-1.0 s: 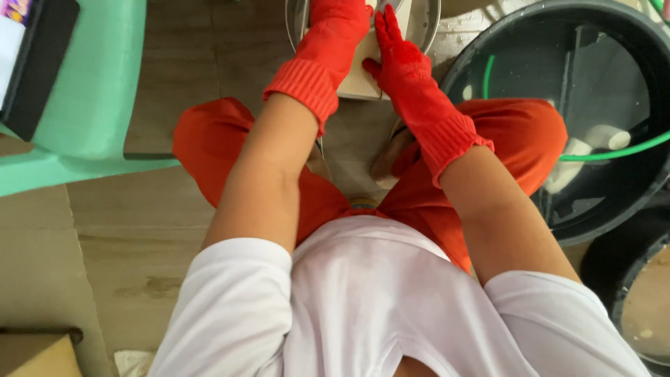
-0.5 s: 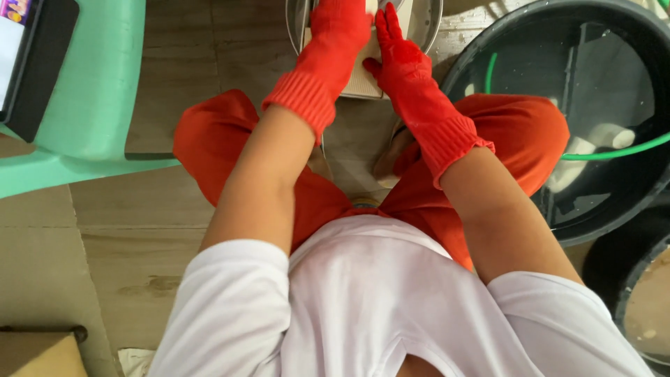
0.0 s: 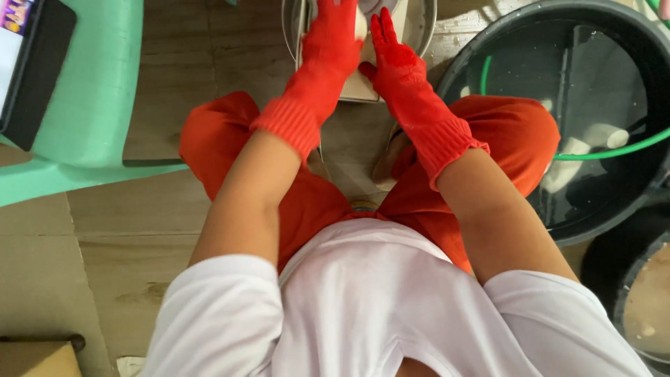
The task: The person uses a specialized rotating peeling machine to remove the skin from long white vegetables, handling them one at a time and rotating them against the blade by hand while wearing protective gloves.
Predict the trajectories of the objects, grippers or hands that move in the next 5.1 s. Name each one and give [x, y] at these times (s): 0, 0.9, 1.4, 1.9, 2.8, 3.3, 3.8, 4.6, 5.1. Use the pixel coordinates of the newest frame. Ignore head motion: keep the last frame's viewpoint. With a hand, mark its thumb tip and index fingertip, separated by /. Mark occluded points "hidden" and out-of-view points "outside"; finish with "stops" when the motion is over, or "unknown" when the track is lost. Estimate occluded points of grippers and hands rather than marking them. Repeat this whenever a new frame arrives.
peeled white vegetable piece: [358, 23] [365, 26] [364, 20] [362, 15] [351, 59] hidden hidden [359, 47] [368, 25]
left hand: [351, 37]/[349, 14] [348, 30]/outside unknown
right hand: [365, 66]/[379, 11] [370, 66]/[383, 12] [372, 62]/[387, 4] [371, 56]/outside [360, 68]/[378, 13] [369, 50]/[383, 4] [366, 75]/[384, 15] [356, 73]/[380, 14] [364, 75]/[380, 13]

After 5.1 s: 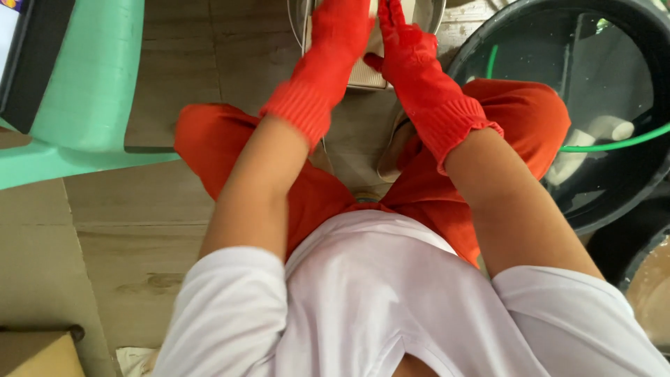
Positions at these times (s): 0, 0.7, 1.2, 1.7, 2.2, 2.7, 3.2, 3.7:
peeled white vegetable piece: [372, 7] [359, 44] [361, 37] [368, 13] hidden hidden hidden [371, 12]
left hand: [353, 47]/[361, 5] [356, 63]/[357, 11] [359, 55]/[357, 10] [358, 22]/[356, 13] [365, 39]/outside [366, 39]/outside outside [367, 18]/[357, 14]
right hand: [366, 60]/outside [358, 64]/[384, 0] [362, 64]/[383, 4] [367, 63]/[383, 3] [365, 64]/[383, 5] [368, 64]/[385, 2] [366, 68]/[385, 7] [365, 68]/[385, 11]

